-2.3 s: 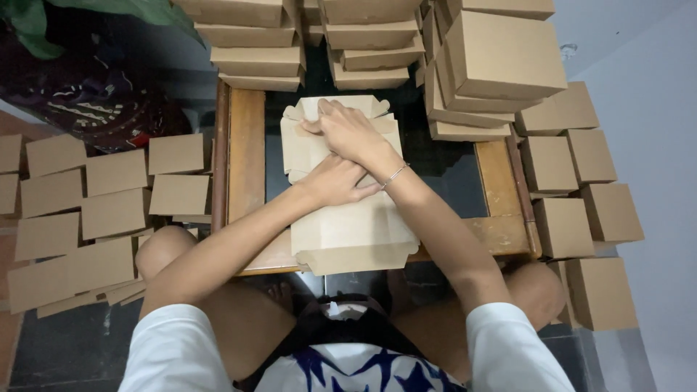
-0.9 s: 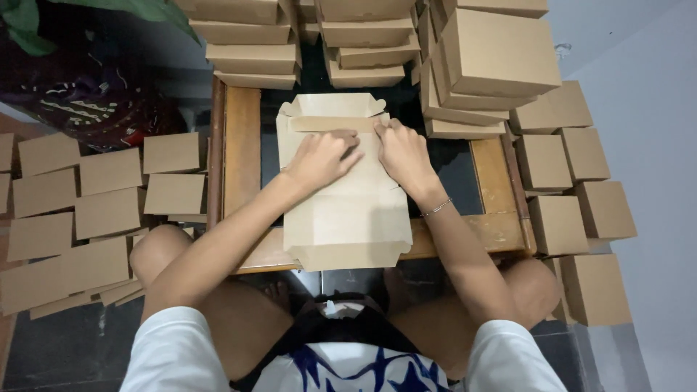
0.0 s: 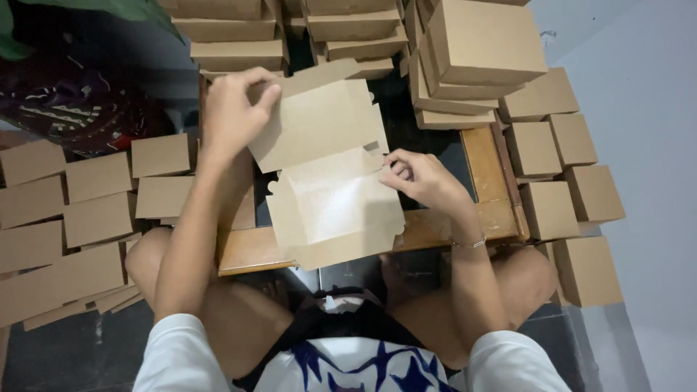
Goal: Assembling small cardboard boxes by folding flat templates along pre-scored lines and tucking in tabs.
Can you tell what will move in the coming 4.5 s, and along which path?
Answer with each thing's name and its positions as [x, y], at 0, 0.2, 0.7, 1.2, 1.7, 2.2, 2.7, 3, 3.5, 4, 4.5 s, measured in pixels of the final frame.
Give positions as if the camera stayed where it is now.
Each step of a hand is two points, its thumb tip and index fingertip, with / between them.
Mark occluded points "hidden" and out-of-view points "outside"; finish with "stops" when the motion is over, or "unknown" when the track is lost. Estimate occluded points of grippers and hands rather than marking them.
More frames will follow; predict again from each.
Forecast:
flat cardboard box template: [325, 161] [329, 156] [391, 186] [380, 171] [379, 176] [380, 178] [382, 177] [383, 178] [383, 180] stops
left hand: [272, 92]/[278, 81] [252, 104]/[258, 95] [295, 189]/[288, 184] [306, 224]/[307, 203] [306, 187]/[305, 191] [303, 190]/[311, 181] [301, 191]/[313, 181] [302, 193]/[314, 182] [303, 197]/[316, 184] stops
right hand: [386, 179]/[386, 170] [400, 166]/[396, 150] [426, 120]/[422, 90] [318, 227]/[315, 192] [316, 226]/[310, 200] [318, 224]/[307, 201] [321, 225]/[309, 205] [322, 228]/[309, 206] [327, 230]/[312, 209] [330, 233]/[315, 211] [323, 236]/[304, 205]

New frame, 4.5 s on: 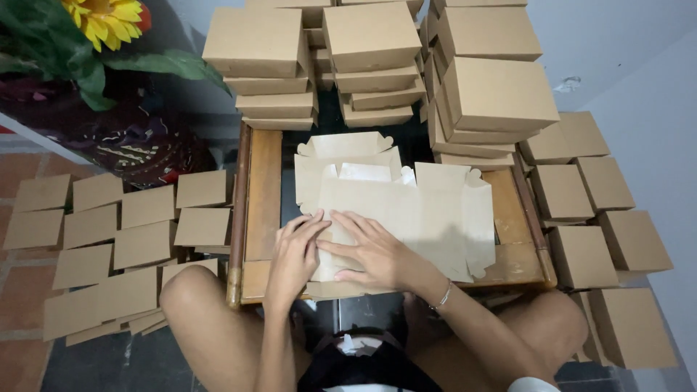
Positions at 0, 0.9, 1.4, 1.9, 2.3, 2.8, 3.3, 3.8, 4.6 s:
flat cardboard box template: [400, 226] [402, 224] [384, 226] [388, 225] [375, 221] [370, 220] stops
left hand: [315, 237]/[332, 224] [334, 252]/[334, 251] [320, 261]/[313, 260] [327, 262]/[331, 260] [315, 266]/[314, 260] [318, 249]/[312, 254] [316, 247]/[313, 240] [316, 246]/[319, 245] [312, 244]/[318, 239]
right hand: [337, 277]/[321, 245] [362, 278]/[343, 254] [363, 280]/[353, 258] [365, 263]/[359, 256] [350, 264]/[346, 260] [349, 248]/[358, 254] [357, 250]/[366, 239] [340, 255]/[355, 237] [322, 252]/[337, 219]

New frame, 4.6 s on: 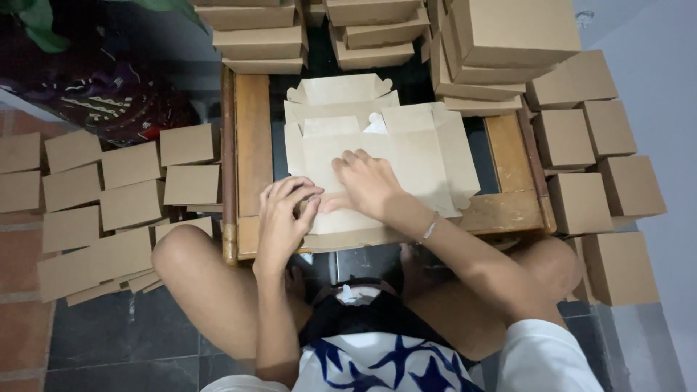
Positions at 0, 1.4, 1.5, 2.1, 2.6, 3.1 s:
flat cardboard box template: [378, 170] [348, 162] [346, 161] stops
left hand: [318, 199]/[324, 194] [291, 196]/[292, 196] [291, 196]/[290, 196] [340, 202]/[341, 199] [347, 215]/[347, 212] [348, 213]/[350, 193]
right hand: [328, 208]/[343, 174] [357, 226]/[358, 189] [355, 225]/[357, 189] [354, 206]/[359, 198] [349, 192]/[354, 191] [358, 190]/[359, 185]

